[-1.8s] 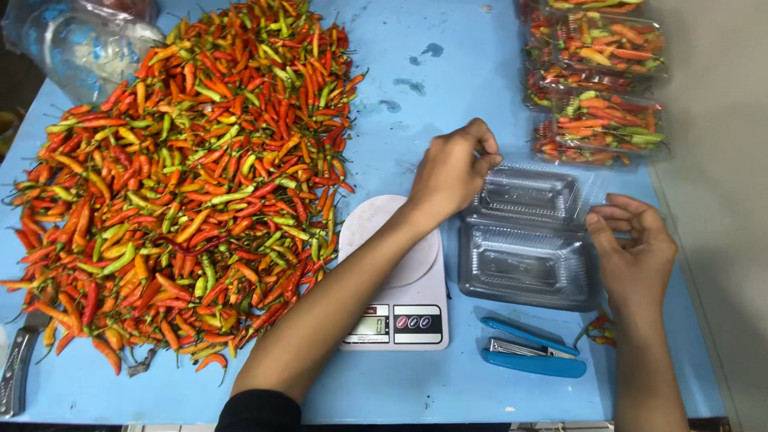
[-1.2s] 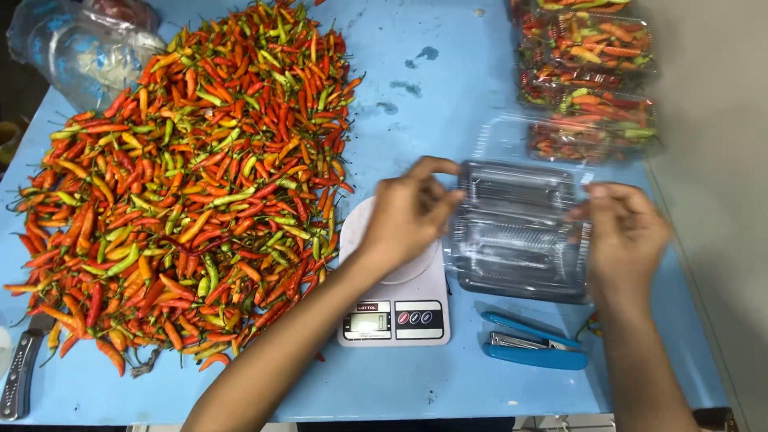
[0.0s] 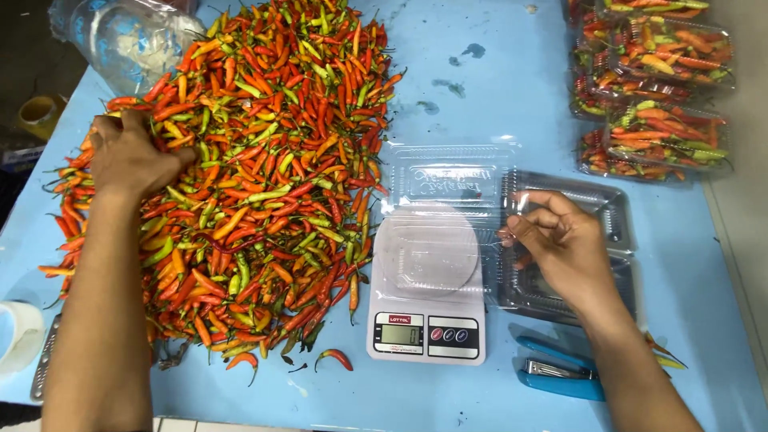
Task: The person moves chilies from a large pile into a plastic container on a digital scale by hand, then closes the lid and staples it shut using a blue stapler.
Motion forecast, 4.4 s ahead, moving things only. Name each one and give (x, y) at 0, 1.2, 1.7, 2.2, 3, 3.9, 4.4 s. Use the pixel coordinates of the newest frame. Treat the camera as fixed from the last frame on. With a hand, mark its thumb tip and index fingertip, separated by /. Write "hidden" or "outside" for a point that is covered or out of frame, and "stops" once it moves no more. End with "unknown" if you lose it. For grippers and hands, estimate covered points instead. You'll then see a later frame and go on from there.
handful of chilies: (142, 126) (127, 130) (105, 90) (264, 113) (478, 221) (457, 246) (445, 250)
left hand: (198, 150)/(143, 118) (160, 151)/(124, 120) (125, 117)/(85, 84) (266, 137)/(267, 97) (454, 235)/(503, 196) (461, 255)/(479, 246) (478, 242)/(476, 235)
right hand: (510, 220)/(514, 201) (485, 205)/(486, 188) (487, 204)/(488, 187) (484, 205)/(485, 189) (491, 213)/(496, 186) stops

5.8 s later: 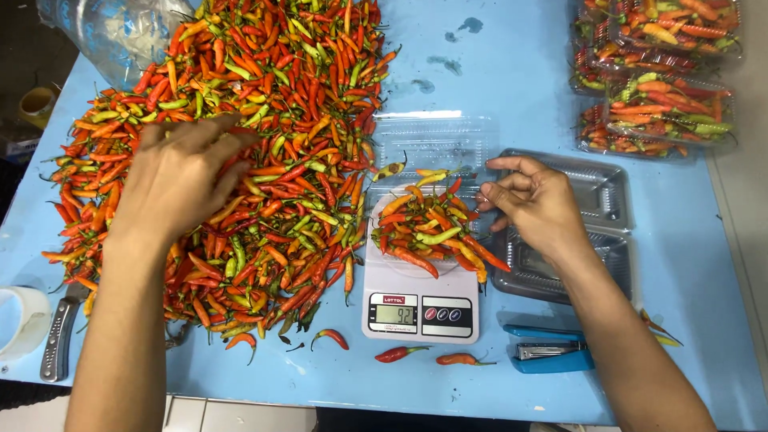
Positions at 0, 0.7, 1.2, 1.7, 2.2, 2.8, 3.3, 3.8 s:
left hand: (241, 163)/(249, 138) (405, 359)/(395, 369) (353, 280)/(366, 276) (396, 161)/(383, 152) (416, 151)/(422, 148) (401, 160)/(419, 172) (415, 187)/(404, 181) (391, 194)/(389, 184)
right hand: (483, 187)/(486, 167) (479, 194)/(481, 170) (515, 217)/(510, 189) (499, 188)/(497, 169) (526, 175)/(522, 146) (715, 294)/(726, 285) (669, 302)/(675, 286) (457, 156)/(459, 147)

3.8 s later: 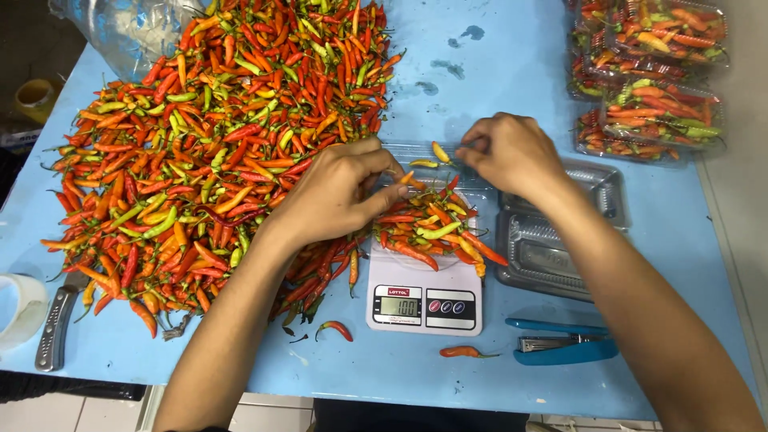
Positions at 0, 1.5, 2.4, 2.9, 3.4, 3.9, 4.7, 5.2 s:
short yellow chili: (440, 152) hidden (474, 187) (484, 215) hidden hidden (490, 216) (490, 216)
left hand: (404, 190)/(401, 180) (373, 148)/(379, 140) (389, 185)/(419, 161) (407, 204)/(415, 199) (392, 199)/(392, 190) (388, 203)/(393, 193) (411, 156)/(458, 162) (432, 188)/(433, 176)
right hand: (465, 158)/(466, 149) (388, 167)/(408, 158) (471, 206)/(482, 192) (490, 203)/(482, 196) (482, 219)/(481, 215) (468, 222)/(471, 227) (694, 314)/(692, 311) (546, 283)/(548, 256)

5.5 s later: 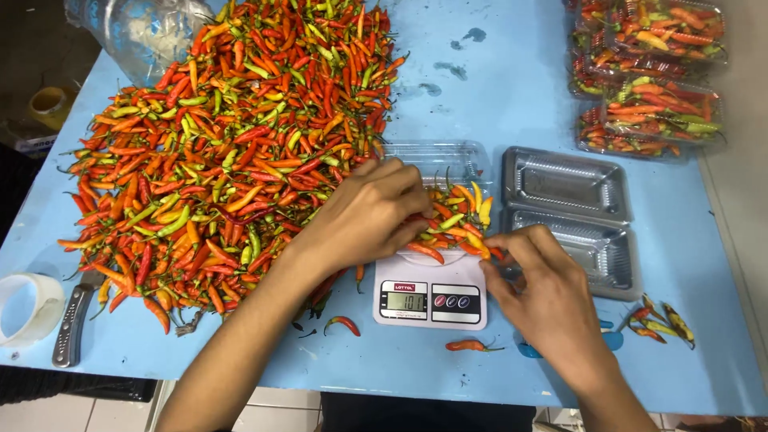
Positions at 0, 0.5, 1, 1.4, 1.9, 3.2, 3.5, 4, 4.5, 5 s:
orange chili with green stem: hidden hidden hidden hidden hidden hidden hidden (297, 165) (293, 138) (364, 156)
left hand: (428, 220)/(416, 212) (437, 239)/(427, 230) (413, 200)/(411, 191) (405, 186)/(410, 183) (415, 178)/(425, 176) (255, 170)/(249, 151) (308, 191)/(284, 142) (302, 171)/(291, 158) (294, 153)/(286, 141) (431, 194)/(435, 193)
right hand: (487, 264)/(487, 244) (485, 262)/(498, 239) (493, 257)/(500, 240) (473, 226)/(478, 211) (487, 222)/(473, 214) (533, 250)/(527, 229) (527, 253)/(523, 231) (525, 254)/(519, 235) (535, 250)/(528, 230) (536, 246)/(529, 226)

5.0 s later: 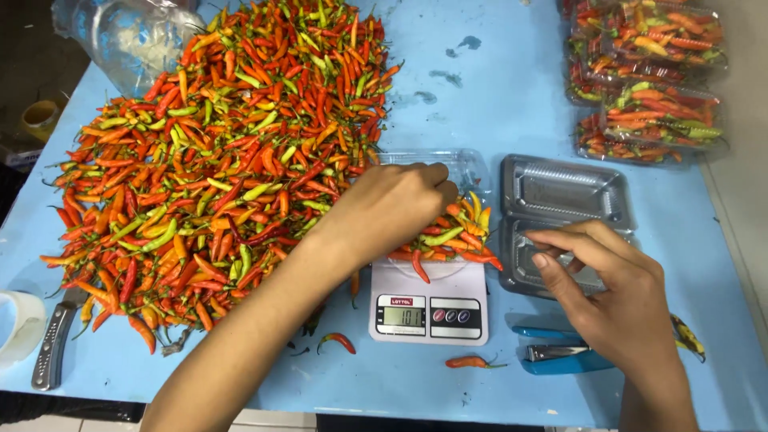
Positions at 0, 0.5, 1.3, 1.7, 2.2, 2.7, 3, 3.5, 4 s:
orange chili with green stem: (355, 165) (436, 185) (346, 284) (349, 298) hidden hidden hidden hidden hidden
left hand: (427, 203)/(430, 202) (420, 181)/(418, 181) (351, 300)/(345, 273) (355, 305)/(352, 289) (383, 268)/(383, 249) (400, 251)/(402, 256) (403, 252)/(405, 262) (396, 254)/(402, 260) (389, 253)/(402, 258)
right hand: (537, 257)/(529, 236) (542, 256)/(536, 236) (444, 287)/(441, 263) (409, 295)/(427, 274) (421, 273)/(433, 266) (494, 243)/(498, 237) (487, 231)/(490, 221) (435, 277)/(461, 275) (487, 275)/(508, 279)

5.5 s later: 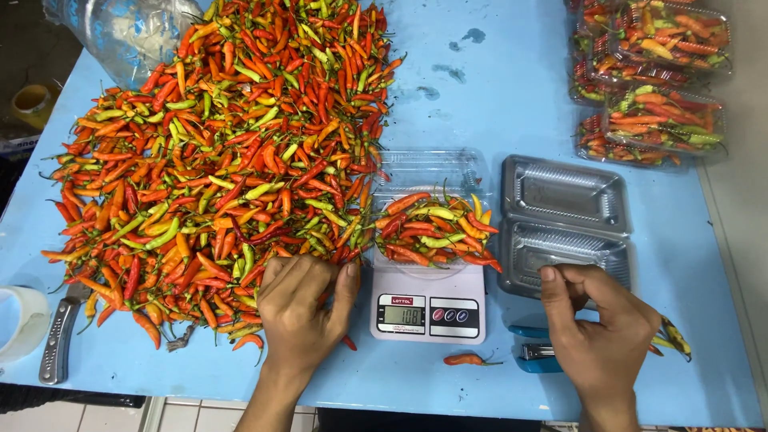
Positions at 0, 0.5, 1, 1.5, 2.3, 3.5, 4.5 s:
orange-red chili: (466, 359) (462, 359) (472, 350) (481, 219) hidden hidden hidden
curved red chili: (349, 342) (349, 342) (349, 342) (373, 302) (411, 240) hidden hidden
left hand: (347, 262)/(332, 295) (321, 253)/(316, 261) (356, 313)/(337, 310) (348, 324)/(354, 330) (409, 250)/(414, 231) (374, 196)/(373, 207) (304, 185)/(293, 169)
right hand: (551, 268)/(553, 283) (479, 357)/(490, 353) (482, 373)/(479, 358) (490, 237)/(504, 230) (522, 240)/(524, 234) (552, 238)/(553, 237) (554, 243)/(553, 241)

